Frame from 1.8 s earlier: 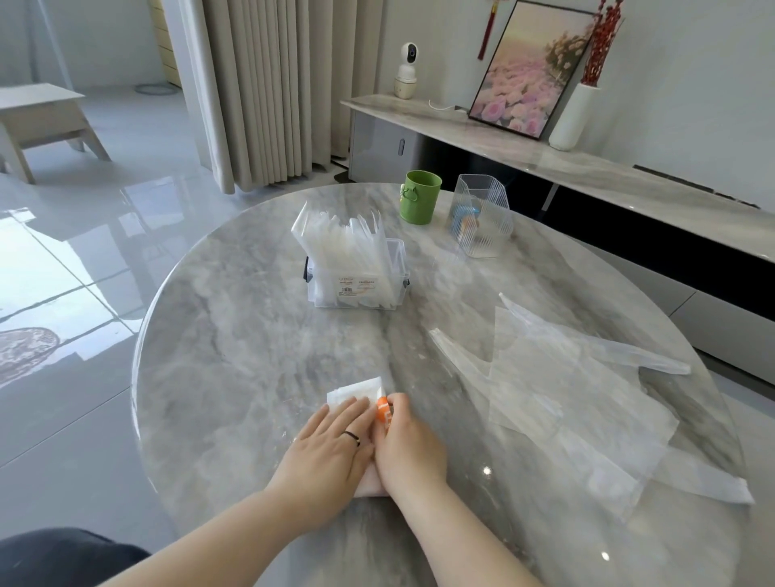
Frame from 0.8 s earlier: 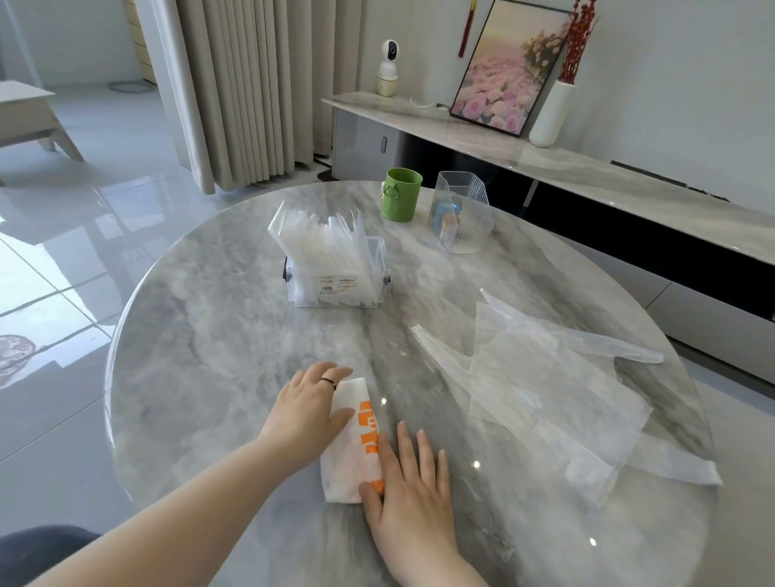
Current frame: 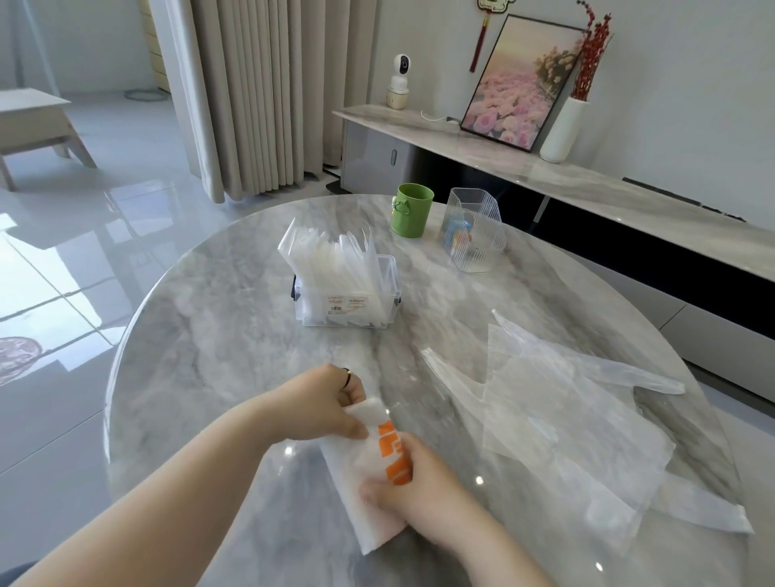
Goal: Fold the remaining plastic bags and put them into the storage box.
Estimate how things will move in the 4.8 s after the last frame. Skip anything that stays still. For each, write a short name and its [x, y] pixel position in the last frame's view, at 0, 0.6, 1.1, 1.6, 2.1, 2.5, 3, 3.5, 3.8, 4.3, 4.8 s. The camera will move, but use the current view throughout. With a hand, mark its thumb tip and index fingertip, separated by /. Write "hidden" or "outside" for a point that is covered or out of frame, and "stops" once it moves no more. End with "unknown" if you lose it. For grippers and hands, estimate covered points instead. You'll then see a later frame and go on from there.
white plastic bag with orange print: [368, 472] [425, 245] [347, 243] [361, 258] [377, 281] [378, 277] [385, 285] stops
translucent white plastic bag: [567, 442] [567, 442] [567, 442] [567, 442] [567, 442] [567, 442] [567, 442] [542, 413] [456, 419] [420, 450] [407, 461]
left hand: [366, 427]/[355, 409] [297, 257]/[287, 253] [308, 262]/[305, 276] [307, 264]/[306, 276] [306, 263]/[309, 273] [310, 263]/[302, 245] [336, 335]/[337, 346] [402, 409]/[415, 415] [413, 515]/[438, 431] [383, 488]/[400, 482] [343, 423]/[328, 443]
right hand: [353, 492]/[360, 446] [418, 262]/[418, 264] [362, 245]/[368, 246] [354, 282]/[352, 291] [388, 258]/[383, 256] [376, 256]/[384, 255] [522, 451]/[521, 412] [536, 442]/[531, 452] [471, 494]/[460, 501] [528, 524]/[503, 527] [513, 476]/[534, 508]

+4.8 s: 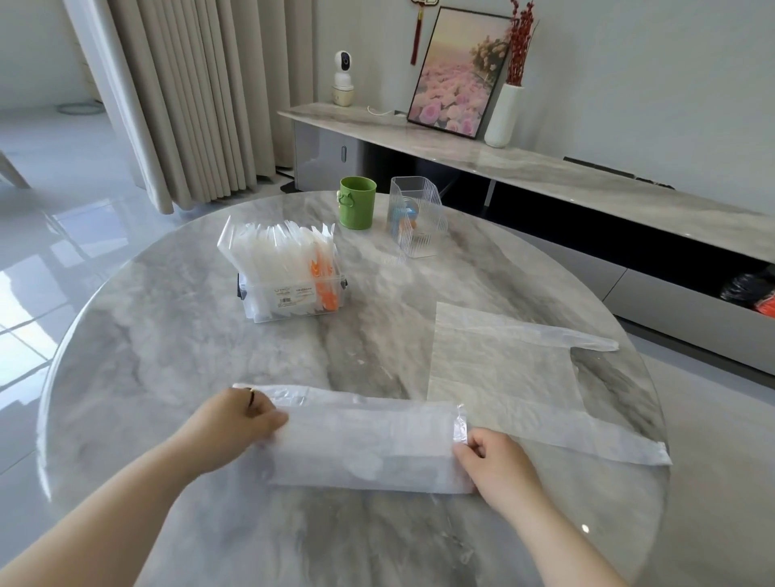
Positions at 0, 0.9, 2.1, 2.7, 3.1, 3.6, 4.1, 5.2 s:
translucent white plastic bag: [363, 442] [375, 424] [373, 417] [376, 419] [376, 413] [387, 420] [382, 417] [385, 520]
left hand: [286, 409]/[269, 429] [366, 443]/[353, 460] [343, 471]/[356, 466] [334, 419]/[326, 440] [323, 390]/[320, 391] [380, 427]/[370, 448] [381, 438]/[367, 464] [389, 482]/[374, 474]
right hand: [455, 438]/[471, 463] [459, 431]/[478, 397] [420, 468]/[409, 478] [441, 493]/[441, 466] [468, 420]/[483, 444] [468, 417]/[473, 398] [385, 462]/[392, 438] [434, 452]/[412, 441]

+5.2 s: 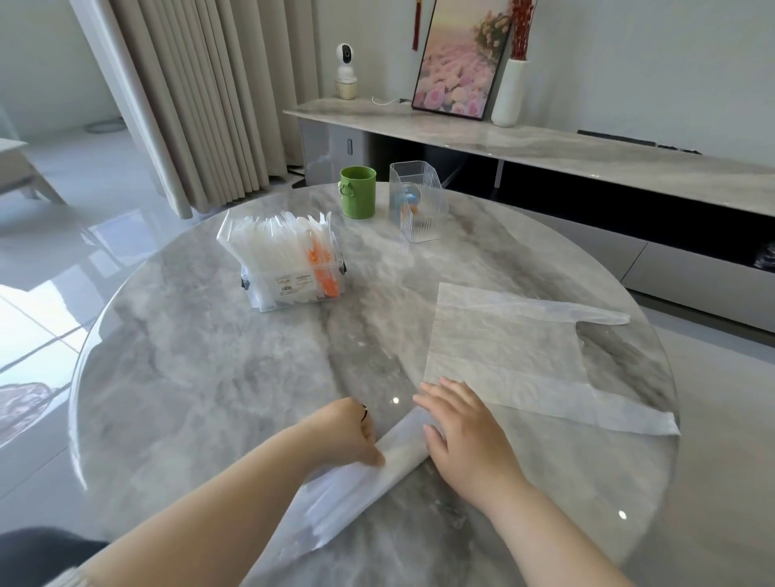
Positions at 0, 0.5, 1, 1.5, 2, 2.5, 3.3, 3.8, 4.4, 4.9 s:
translucent white plastic bag: [363, 478] [327, 468] [309, 457] [303, 494] [272, 464] [299, 425] [347, 422] [361, 430] [357, 429] [359, 414]
left hand: [385, 454]/[368, 444] [337, 413]/[319, 417] [270, 516]/[322, 484] [276, 476]/[320, 469] [272, 534]/[312, 500] [318, 453]/[295, 459] [349, 472]/[342, 465] [352, 455]/[313, 469] [356, 434]/[345, 407] [327, 463]/[355, 448]
right hand: [425, 423]/[406, 414] [353, 519]/[328, 481] outside/[304, 529] outside [284, 509]/[273, 505] [293, 368]/[288, 371] [384, 431]/[378, 438] [391, 406]/[383, 405] [373, 398]/[387, 405] [375, 389]/[382, 394]

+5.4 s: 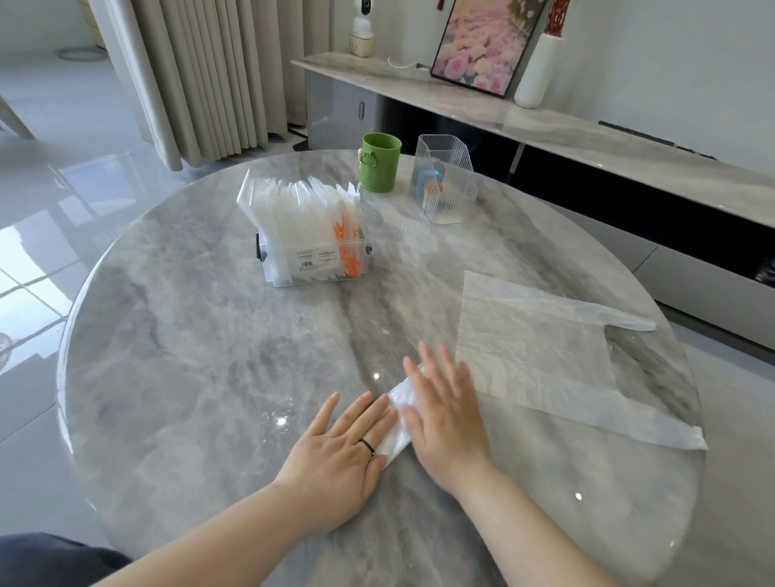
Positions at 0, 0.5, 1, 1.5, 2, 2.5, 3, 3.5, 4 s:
translucent white plastic bag: [397, 414] [392, 387] [362, 375] stops
translucent white plastic bag: [545, 349] [545, 348] [531, 382] [504, 449] [463, 459] [461, 442] [475, 451] [485, 455] [518, 458]
left hand: [379, 434]/[367, 439] [365, 402]/[350, 406] [375, 406]/[390, 379] [413, 498]/[410, 501] [384, 456]/[362, 472] [388, 401]/[385, 387] [426, 444]/[427, 445] [410, 464]/[429, 444] [412, 466]/[431, 443]
right hand: [400, 387]/[407, 360] [479, 377]/[483, 353] [480, 497]/[491, 458] [426, 563]/[421, 470] [531, 435]/[538, 454] [520, 424]/[535, 437] [533, 429]/[538, 442] [573, 423]/[573, 435] [462, 435]/[458, 376]

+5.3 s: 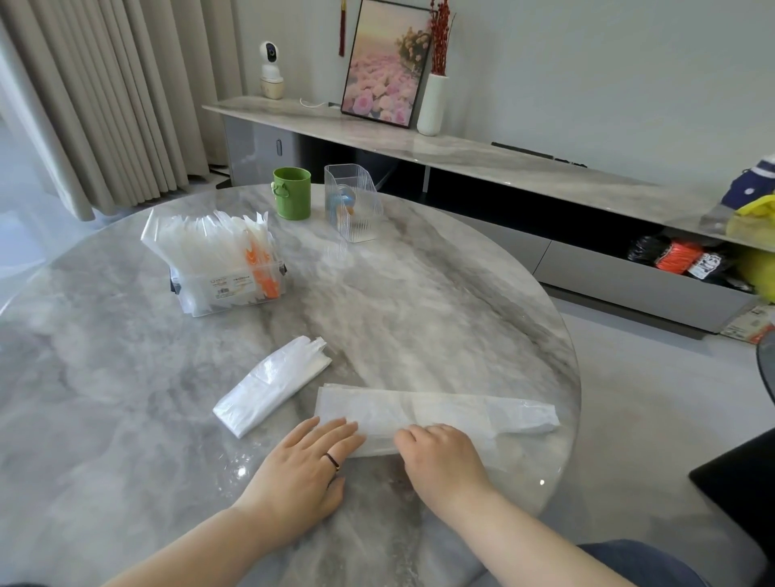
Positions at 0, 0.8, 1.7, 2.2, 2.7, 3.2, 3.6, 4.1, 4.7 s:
translucent white plastic bag: [418, 419] [370, 433] [386, 432] [402, 430] [394, 432] [393, 425] [387, 429] [394, 413] [387, 416]
left hand: [340, 484]/[358, 449] [280, 414]/[282, 430] [337, 433]/[339, 421] [338, 437]/[337, 416] [337, 436]/[334, 418] [337, 436]/[334, 418] [338, 437]/[338, 430] [341, 438]/[340, 439] [363, 413]/[364, 451]
right hand: [420, 522]/[411, 486] [423, 431]/[430, 434] [428, 405]/[426, 405] [349, 441]/[363, 436] [457, 408]/[489, 385] [477, 404]/[487, 409] [500, 395]/[479, 391] [466, 388]/[466, 388] [406, 415]/[412, 392]

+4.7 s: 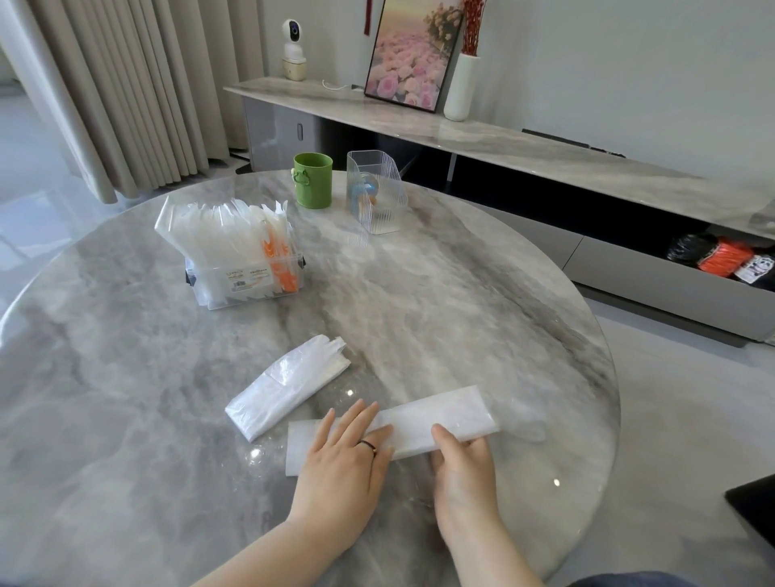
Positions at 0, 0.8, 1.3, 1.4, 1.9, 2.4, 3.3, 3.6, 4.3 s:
translucent white plastic bag: [409, 428] [345, 439] [357, 440] [368, 424] [352, 431] [341, 437] [363, 458] [357, 467] [367, 418]
left hand: [384, 426]/[383, 463] [309, 482]/[308, 486] [311, 452]/[286, 499] [311, 454]/[296, 483] [296, 455]/[297, 473] [357, 460]/[374, 403] [321, 476]/[351, 475] [318, 461]/[351, 470] [355, 458]/[347, 451]
right hand: [429, 428]/[438, 403] [401, 457]/[368, 446] [421, 435]/[412, 403] [431, 409]/[429, 369] [417, 431]/[399, 403] [404, 428]/[379, 415] [374, 433]/[366, 401] [359, 471]/[375, 462] [351, 428]/[348, 423]

